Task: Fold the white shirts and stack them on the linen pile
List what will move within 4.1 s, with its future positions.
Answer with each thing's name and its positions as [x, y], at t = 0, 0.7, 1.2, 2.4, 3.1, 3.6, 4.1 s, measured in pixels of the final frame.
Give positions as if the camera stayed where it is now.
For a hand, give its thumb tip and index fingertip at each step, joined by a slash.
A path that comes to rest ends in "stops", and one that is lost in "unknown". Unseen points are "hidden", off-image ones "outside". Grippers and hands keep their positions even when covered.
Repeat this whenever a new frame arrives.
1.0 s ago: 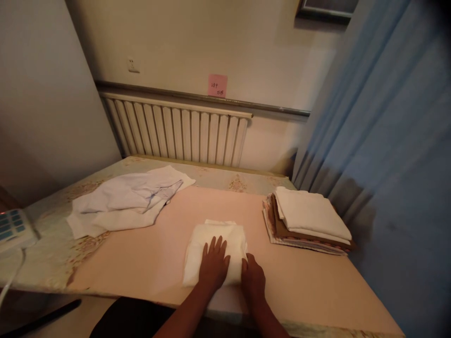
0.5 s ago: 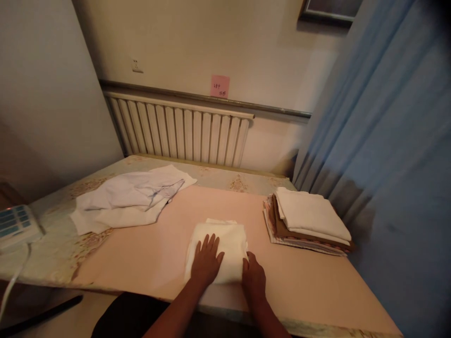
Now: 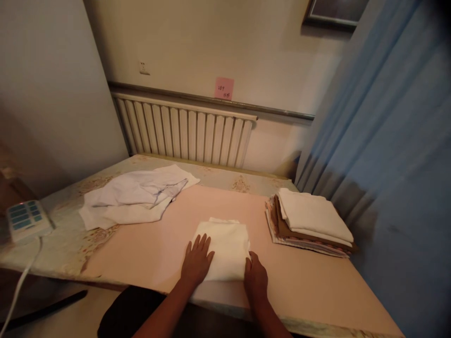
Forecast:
left hand: [211, 252]/[211, 238] [210, 252]/[210, 239] [210, 252]/[209, 238] [227, 251]/[230, 240] [216, 250]/[217, 237] [200, 247]/[196, 236] [202, 243]/[198, 248]
right hand: [250, 259]/[249, 253] [237, 248]/[235, 238] [221, 252]/[220, 240] [233, 249]/[232, 240] [235, 249]/[232, 241] [250, 254]/[252, 244] [244, 243]/[246, 251]

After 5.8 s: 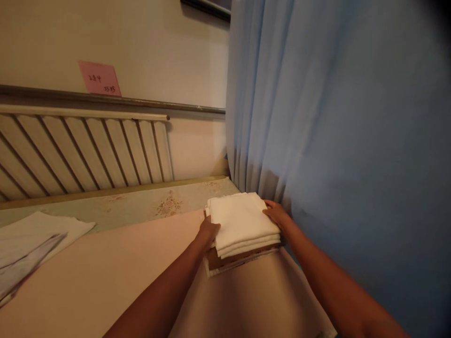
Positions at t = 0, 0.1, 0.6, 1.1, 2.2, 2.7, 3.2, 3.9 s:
white shirt with blue collar label: [18, 263] [18, 263] [18, 263] [18, 263] [18, 263] outside outside outside

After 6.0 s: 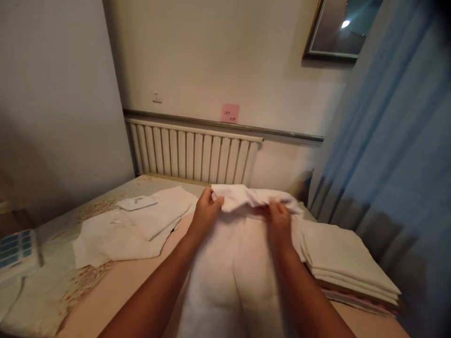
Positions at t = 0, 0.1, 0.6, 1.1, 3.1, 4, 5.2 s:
white shirt with blue collar label: [236, 268] [234, 270] [238, 290] [240, 301] hidden [229, 290] [229, 290]
left hand: [218, 206]/[216, 199] [213, 209]/[208, 204] [189, 288]/[187, 297] [195, 330]/[197, 326] [195, 259]/[196, 260] stops
right hand: [277, 214]/[271, 215] [262, 213]/[259, 211] [300, 302]/[295, 304] [297, 337]/outside unknown

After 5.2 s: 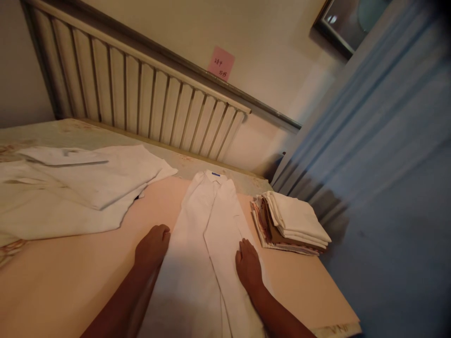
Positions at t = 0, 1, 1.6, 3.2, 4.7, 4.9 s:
right hand: [241, 252]/[240, 242] [241, 252]/[239, 242] [217, 262]/[212, 259] unknown

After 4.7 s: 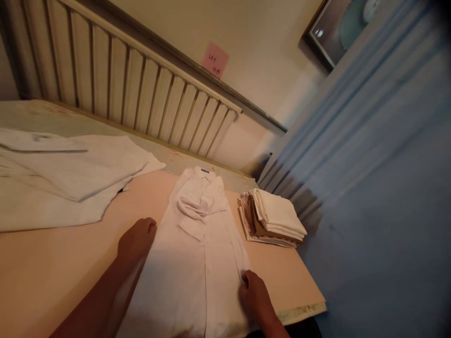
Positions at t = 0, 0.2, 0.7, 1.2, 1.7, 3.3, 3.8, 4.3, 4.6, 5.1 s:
white shirt with blue collar label: [192, 249] [192, 248] [192, 244] [192, 244] [193, 246] [195, 237] [195, 239] [195, 236] [194, 236] [191, 241]
right hand: [248, 285]/[243, 284] [245, 285]/[243, 280] [235, 293]/[232, 287] [229, 280]/[227, 284] [225, 227]/[220, 225] [212, 179]/[214, 178] [217, 176]/[219, 177] [213, 189]/[213, 186] [213, 196]/[211, 191] [204, 230]/[201, 220]

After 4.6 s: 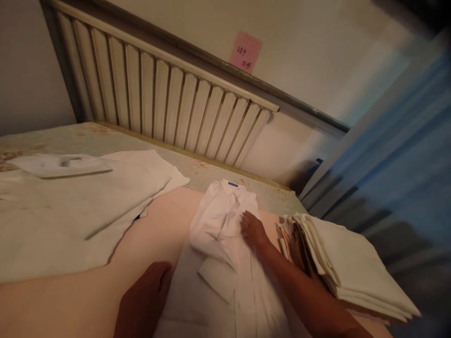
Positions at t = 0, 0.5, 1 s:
white shirt with blue collar label: [221, 272] [218, 283] [218, 283]
left hand: [169, 270]/[171, 272] [168, 271]/[171, 276] [169, 277]/[172, 281]
right hand: [245, 222]/[242, 214] [235, 279]/[231, 261] [234, 278]/[231, 260]

